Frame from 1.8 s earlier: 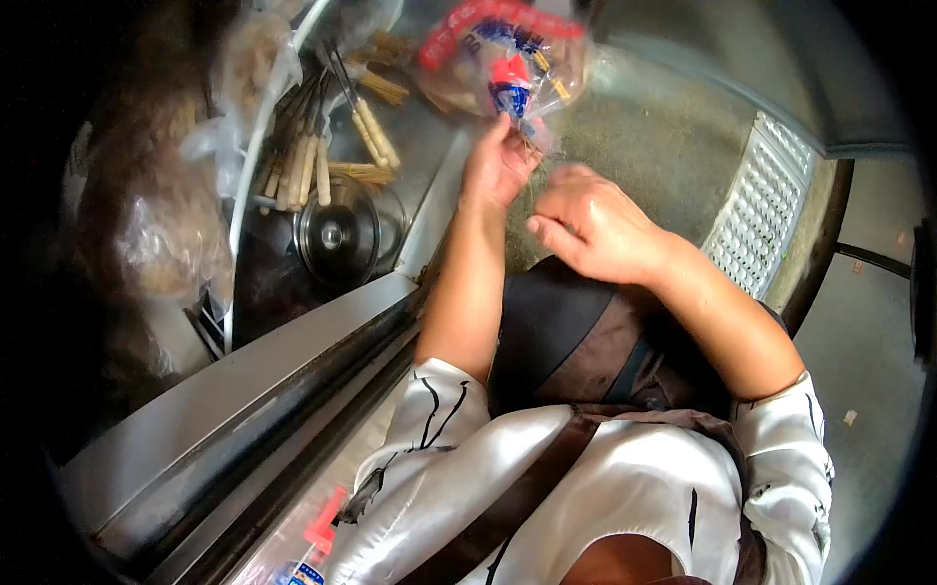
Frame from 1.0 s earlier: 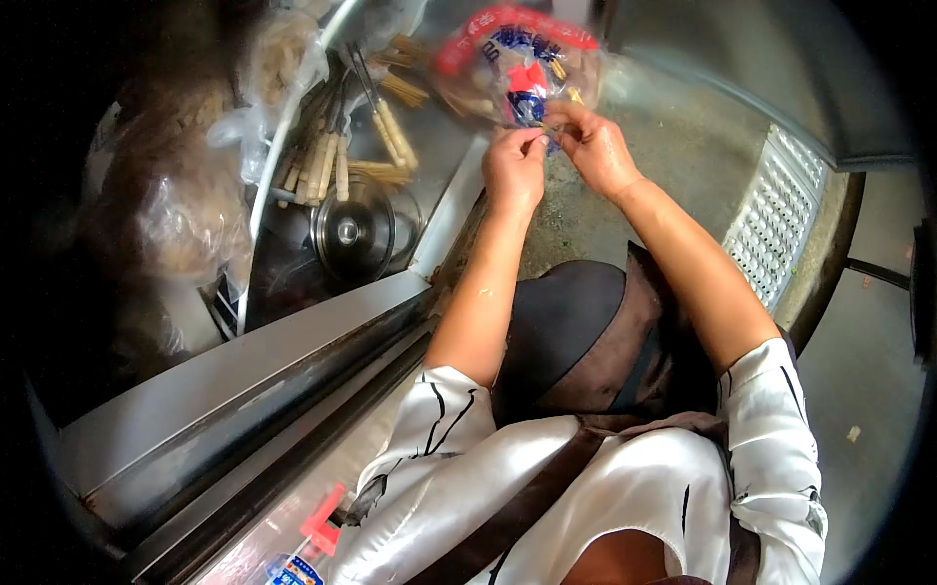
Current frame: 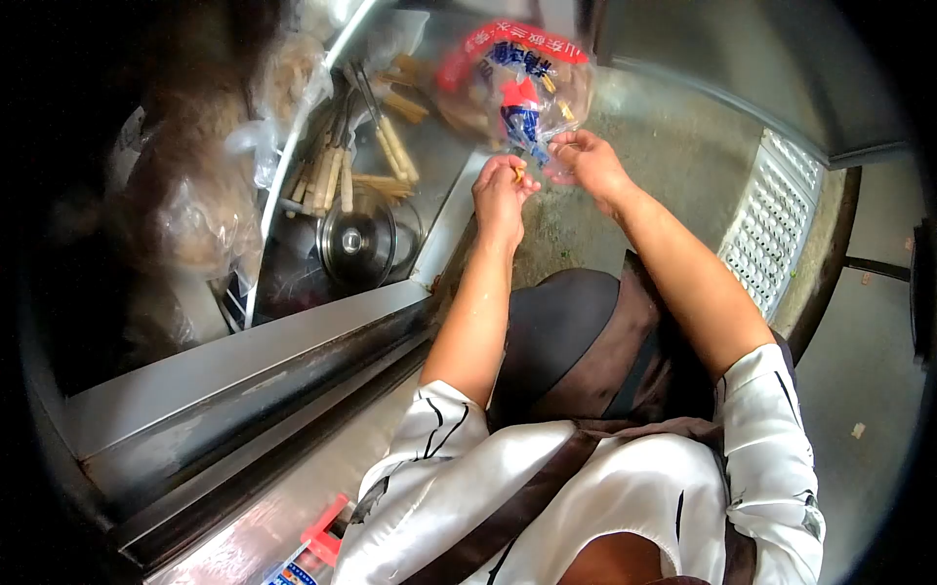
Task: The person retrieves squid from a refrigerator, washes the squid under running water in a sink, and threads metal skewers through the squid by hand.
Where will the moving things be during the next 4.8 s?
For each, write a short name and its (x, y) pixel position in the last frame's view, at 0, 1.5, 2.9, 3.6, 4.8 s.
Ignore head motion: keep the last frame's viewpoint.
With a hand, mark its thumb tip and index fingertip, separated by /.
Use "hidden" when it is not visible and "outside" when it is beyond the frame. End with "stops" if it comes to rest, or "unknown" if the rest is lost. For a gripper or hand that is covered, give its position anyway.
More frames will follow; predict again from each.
clear plastic bag with red and blue print: (515, 82) (525, 48) (511, 71) (495, 75) outside
raw squid with a long yellow strip: hidden hidden hidden (650, 172) (621, 368)
left hand: (515, 166)/(517, 161) (503, 52)/(494, 53) (521, 132)/(481, 109) (439, 126)/(419, 119) (652, 402)/(629, 369)
right hand: (551, 152)/(554, 144) (525, 101)/(524, 82) (559, 57)/(555, 63) (737, 229)/(736, 262) (685, 266)/(654, 267)

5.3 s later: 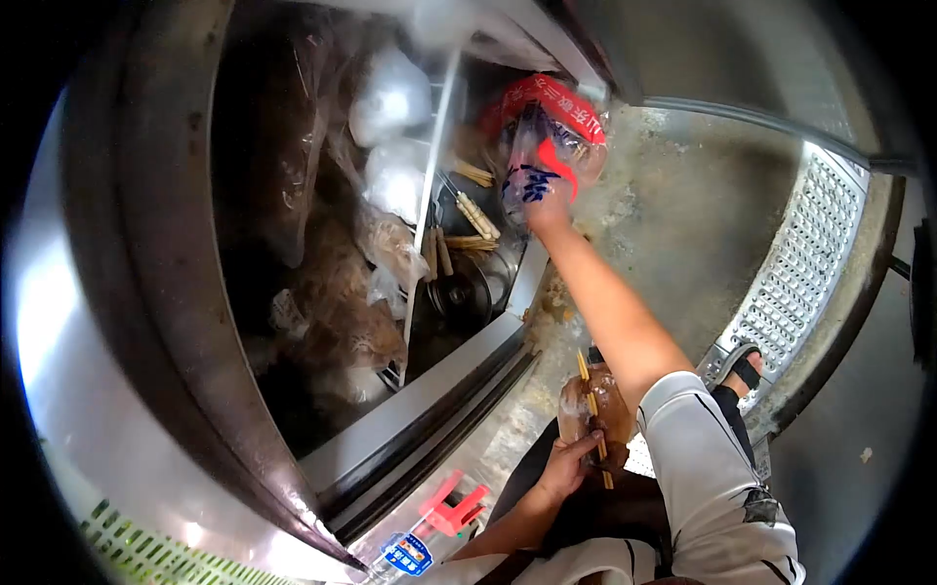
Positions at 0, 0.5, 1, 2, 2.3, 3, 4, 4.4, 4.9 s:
raw squid with a long yellow strip: (596, 414) (588, 413) (593, 407) (590, 407) (586, 403) (606, 407) (703, 490) outside outside
raw squid with a pale underside: hidden hidden hidden hidden hidden (571, 299) (633, 508) outside outside
stainless steel refrigerator door: (747, 61) (747, 61) (747, 61) (747, 61) (747, 61) (747, 61) (747, 61) (800, 47) (762, 339)
left hand: (597, 432)/(599, 424) (584, 425)/(589, 411) (589, 418)/(594, 407) (586, 419)/(590, 409) (585, 415)/(586, 398) (602, 417)/(608, 408) outside outside unknown
right hand: (524, 187)/(523, 174) (528, 173)/(526, 165) (531, 162)/(531, 155) (525, 164)/(527, 156) (517, 152)/(518, 147) (596, 330)/(588, 324) unknown

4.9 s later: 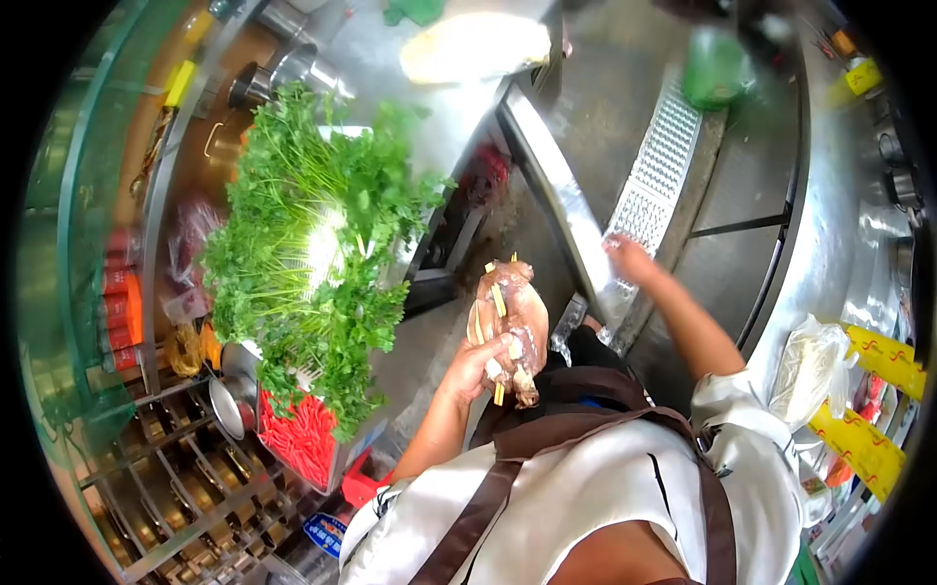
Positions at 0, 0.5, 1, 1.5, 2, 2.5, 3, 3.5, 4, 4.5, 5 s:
raw squid with a long yellow strip: (530, 322) (575, 262) (630, 142) (697, 97) (707, 38) outside outside outside stops
raw squid with a pale underside: (504, 322) (550, 259) (629, 129) (706, 94) (712, 32) outside outside outside stops
stainless steel refrigerator door: (553, 205) (470, 230) stops
left hand: (507, 339)/(509, 327) (571, 281)/(570, 269) (712, 134)/(699, 127) (694, 22)/(700, 31) outside outside outside outside outside outside (468, 81)/(483, 108)
right hand: (603, 247)/(609, 240) (603, 261)/(577, 262) (707, 113)/(685, 110) (735, 46)/(721, 48) outside outside outside outside outside outside outside

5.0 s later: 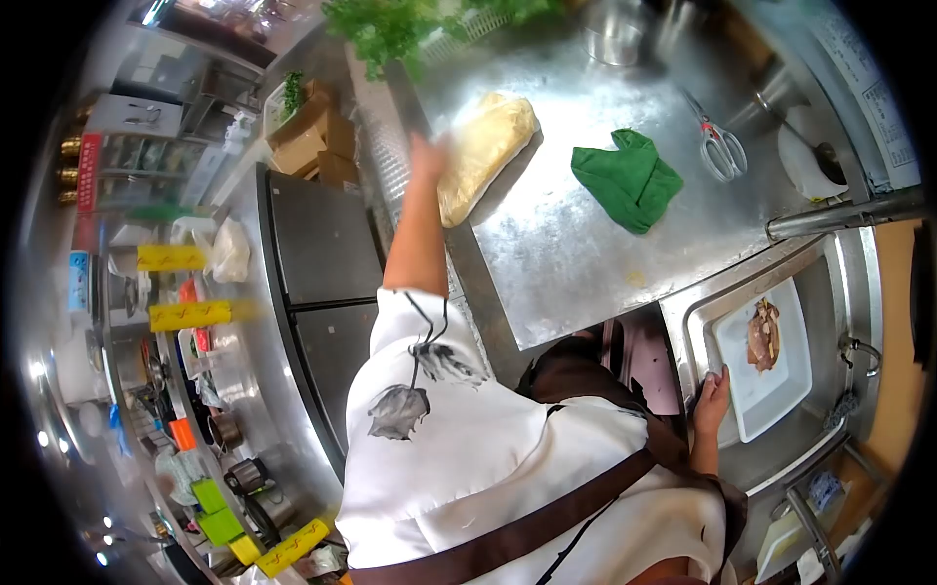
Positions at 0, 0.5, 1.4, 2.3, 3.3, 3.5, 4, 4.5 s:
stainless steel refrigerator door: hidden hidden (377, 179) (419, 121) (346, 146) (346, 146) (346, 146) (356, 137)
clear bag of pale yellow food: (483, 154) (457, 203) (298, 363) (270, 230) (274, 162) (297, 146) (429, 160) (482, 136)
left hand: (445, 134)/(421, 132) (435, 187)/(430, 192) (284, 357)/(287, 352) (264, 236)/(266, 237) (271, 168)/(274, 168) (297, 161)/(299, 159) (316, 168)/(318, 169) (316, 177)/(329, 186)
right hand: (710, 378)/(725, 366) (711, 376)/(710, 373) (478, 281)/(483, 273) (403, 72)/(405, 66) (290, 182)/(296, 155) (295, 176)/(306, 150) (424, 168)/(432, 170) (468, 146)/(478, 153)

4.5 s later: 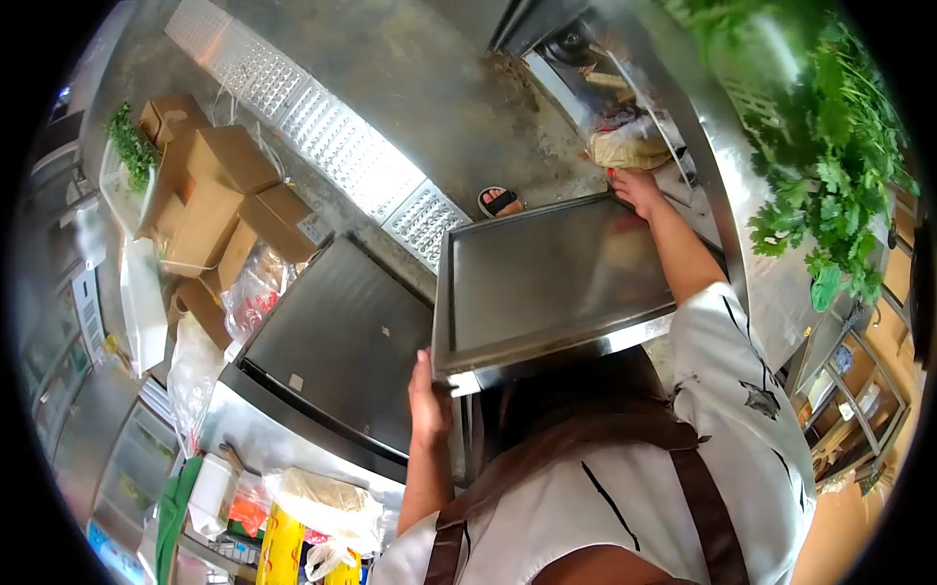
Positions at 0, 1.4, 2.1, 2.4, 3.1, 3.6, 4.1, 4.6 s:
left hand: (419, 356)/(445, 347) (525, 518)/(533, 508) (618, 462)/(619, 455) (611, 463)/(615, 456) (667, 432)/(671, 419) (728, 435)/(728, 426) (773, 421)/(777, 416) (820, 369)/(820, 364)
right hand: (618, 169)/(619, 170) (484, 285)/(475, 270) (435, 338)/(421, 336) (418, 326)/(408, 319) (446, 383)/(437, 382) (557, 455)/(553, 454) (665, 451)/(658, 448) (809, 403)/(810, 398)

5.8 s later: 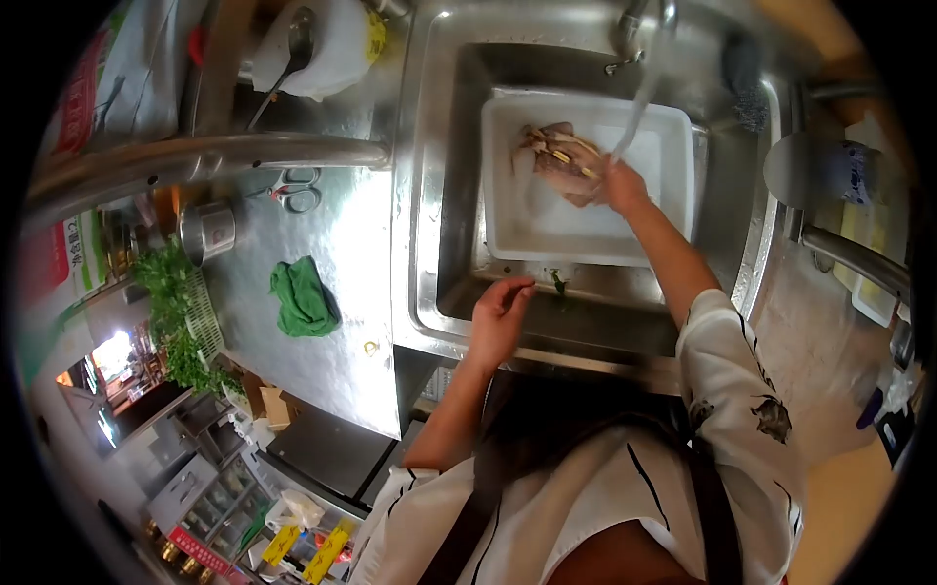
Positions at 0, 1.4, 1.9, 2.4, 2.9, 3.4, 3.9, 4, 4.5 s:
raw squid with a pale underside: (568, 156) (607, 168) (597, 183) stops
metal faucet handle: (616, 67) (614, 73) (618, 65) (619, 66) (626, 66) (626, 66) (625, 60) (630, 54) (633, 46)
left hand: (527, 291)/(529, 283) (609, 157)/(617, 158) (561, 225)/(556, 206) (446, 226)/(409, 188) stops
right hand: (598, 172)/(606, 159) (625, 74)/(639, 58) (625, 62)/(633, 57) (639, 71)/(637, 39) (627, 73)/(638, 45) (623, 70)/(638, 51) (626, 68)/(634, 49) (628, 68)/(636, 54) (627, 55)/(642, 56)

